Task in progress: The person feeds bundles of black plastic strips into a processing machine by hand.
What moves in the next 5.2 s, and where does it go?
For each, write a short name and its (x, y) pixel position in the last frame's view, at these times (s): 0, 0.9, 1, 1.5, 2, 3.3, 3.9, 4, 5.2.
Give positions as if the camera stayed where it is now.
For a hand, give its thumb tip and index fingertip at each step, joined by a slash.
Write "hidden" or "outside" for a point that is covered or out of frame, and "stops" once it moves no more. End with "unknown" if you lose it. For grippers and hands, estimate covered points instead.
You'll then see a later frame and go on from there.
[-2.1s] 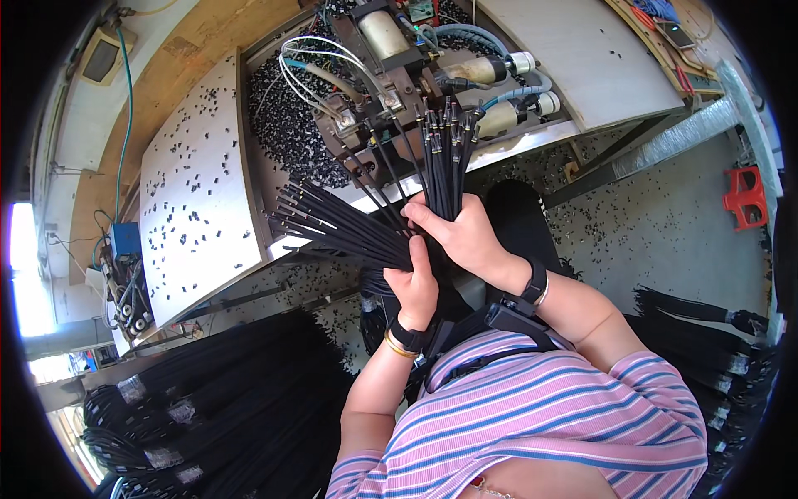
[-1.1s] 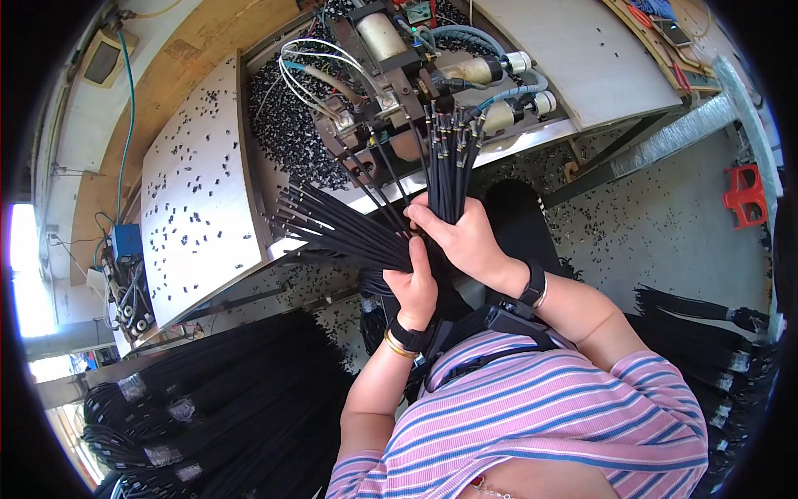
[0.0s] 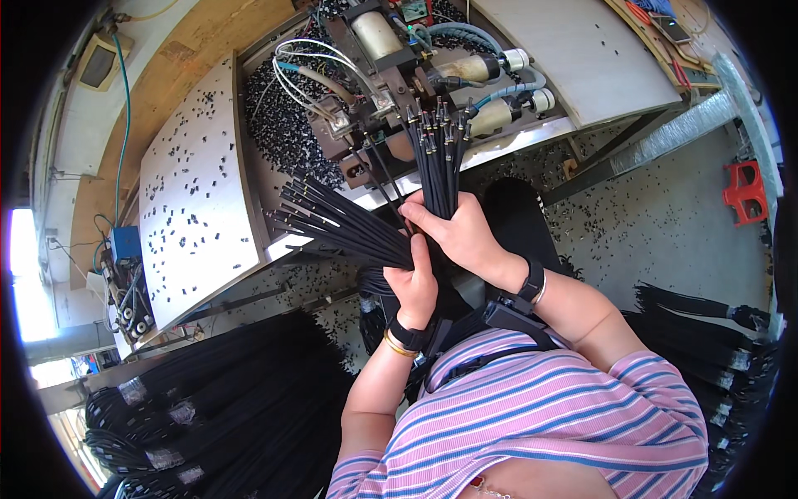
bundle of black plastic strips: (362, 231) (363, 226) (360, 223) (356, 219) (332, 240) (383, 234) (362, 223) stops
bundle of black plastic strips: (439, 178) (438, 177) (435, 172) (427, 166) (508, 230) (516, 218) stops
left hand: (417, 238)/(415, 223) (418, 237)/(416, 222) (416, 233)/(411, 218) (406, 228)/(405, 219) (400, 243)/(411, 240) (435, 255)/(444, 249) (407, 236)/(417, 229) (407, 236)/(416, 229) (402, 233)/(405, 223)
right hand: (407, 210)/(408, 212) (406, 210)/(405, 214) (401, 204)/(401, 209) (394, 199)/(396, 204) (493, 241)/(483, 254) (433, 232)/(427, 230) (403, 198)/(397, 207) stops

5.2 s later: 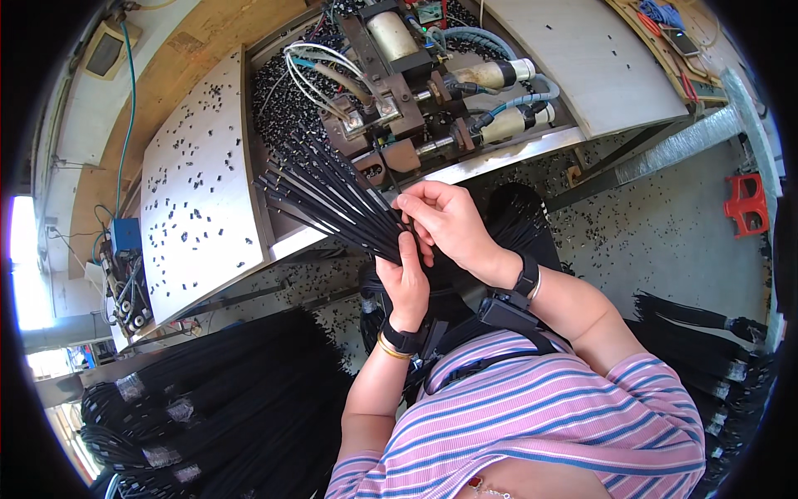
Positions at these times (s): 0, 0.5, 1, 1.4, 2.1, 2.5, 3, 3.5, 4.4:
bundle of black plastic strips: (362, 218) (367, 220) (361, 213) (370, 221) (366, 217) (366, 219) (354, 211) (379, 231) (378, 227)
left hand: (405, 233)/(409, 224) (410, 236)/(411, 226) (402, 228)/(406, 218) (411, 237)/(413, 224) (407, 231)/(412, 220) (404, 232)/(409, 224) (393, 226)/(401, 221) (424, 251)/(427, 241) (422, 247)/(431, 240)
right hand: (403, 198)/(402, 210) (413, 208)/(407, 211) (401, 192)/(397, 203) (410, 212)/(404, 217) (405, 203)/(402, 212) (406, 204)/(401, 211) (395, 186)/(391, 203) (419, 220)/(413, 224) (414, 221)/(408, 226)

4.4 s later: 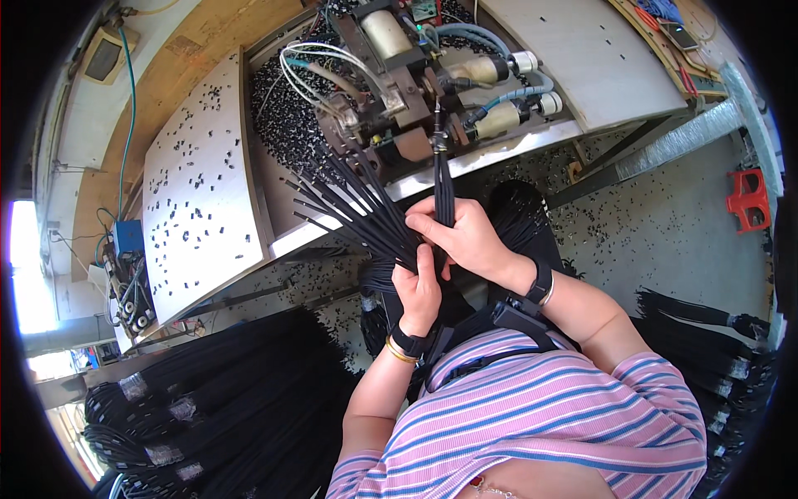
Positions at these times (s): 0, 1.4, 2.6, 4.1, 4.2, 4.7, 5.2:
left hand: (423, 245)/(431, 238) (424, 244)/(431, 236) (419, 243)/(428, 233) (411, 233)/(424, 228) (413, 238)/(426, 232) (410, 235)/(418, 220) (419, 244)/(429, 232)
right hand: (414, 219)/(408, 224) (420, 210)/(415, 215) (413, 207)/(409, 213) (400, 211)/(400, 219) (405, 215)/(405, 219) (406, 203)/(406, 212) (408, 218)/(406, 222)

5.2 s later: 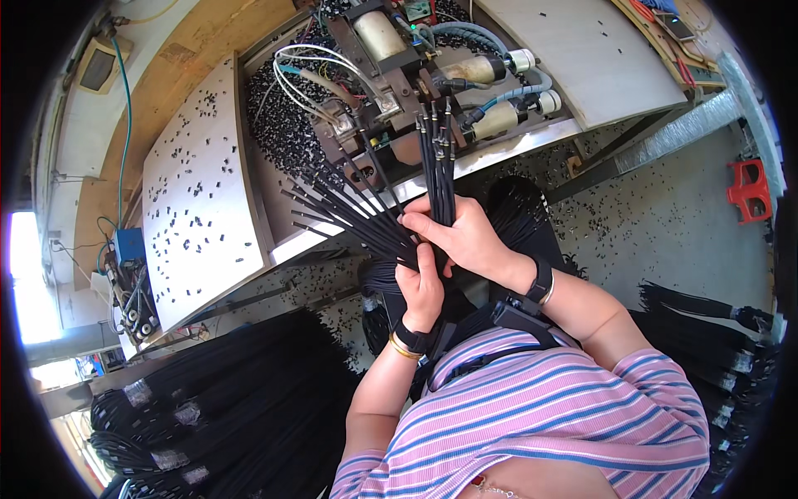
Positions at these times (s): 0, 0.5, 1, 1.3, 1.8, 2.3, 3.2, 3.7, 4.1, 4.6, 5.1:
bundle of black plastic strips: (389, 226) (389, 221) (394, 223) (394, 220) (398, 221) (400, 217) (402, 217) (409, 219) (408, 211) (406, 205) (412, 203)
left hand: (421, 243)/(430, 231) (415, 238)/(428, 224) (422, 240)/(434, 229) (416, 236)/(427, 221) (421, 241)/(435, 235) (418, 235)/(436, 232) (415, 234)/(433, 226) (422, 241)/(438, 235) (415, 233)/(428, 218) (413, 228)/(433, 230) (406, 224)/(426, 218)
right hand: (408, 218)/(406, 222) (407, 208)/(406, 216) (411, 215)/(408, 219) (405, 206)/(405, 214) (405, 216)/(403, 220) (406, 205)/(406, 213) (408, 203)/(405, 208) (409, 216)/(410, 224) (406, 201)/(404, 208) (401, 210)/(404, 218) (406, 198)/(405, 202)

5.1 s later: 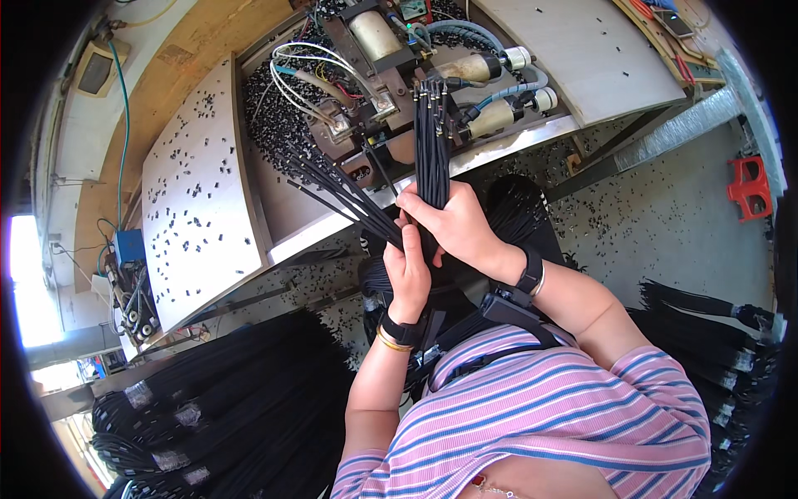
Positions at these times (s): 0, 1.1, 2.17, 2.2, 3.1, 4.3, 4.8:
bundle of black plastic strips: (411, 202) (413, 196) (425, 205) (425, 205) (433, 201) (431, 199) (425, 192)

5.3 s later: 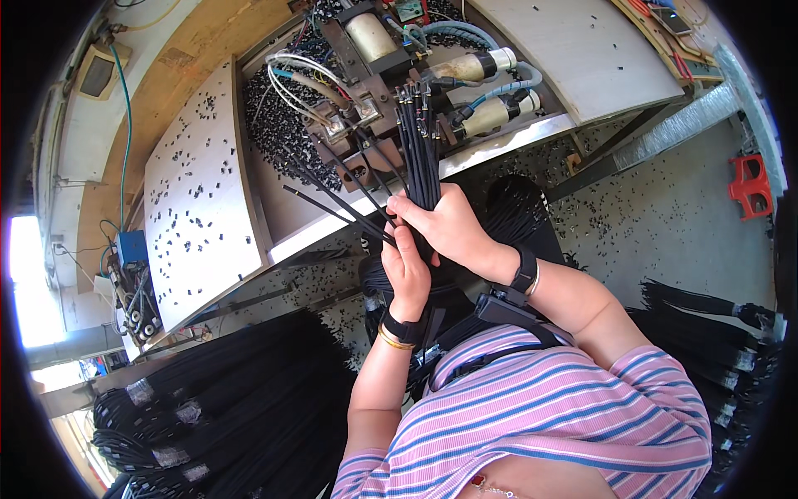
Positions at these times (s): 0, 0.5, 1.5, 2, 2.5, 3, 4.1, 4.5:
bundle of black plastic strips: (419, 191) (442, 206) (439, 209) (436, 197) (427, 197) (438, 195) (445, 206) (438, 197)
left hand: (396, 228)/(410, 209) (417, 242)/(430, 223) (420, 245)/(435, 229) (411, 238)/(418, 208) (410, 236)/(432, 220) (411, 244)/(423, 216) (434, 251)/(442, 244) (425, 236)/(434, 226)
right hand: (394, 203)/(397, 212) (414, 222)/(412, 226) (414, 234)/(411, 230) (410, 212)/(407, 218) (403, 224)/(402, 225) (406, 213)/(406, 219) (414, 233)/(410, 231) (410, 216)/(406, 217)

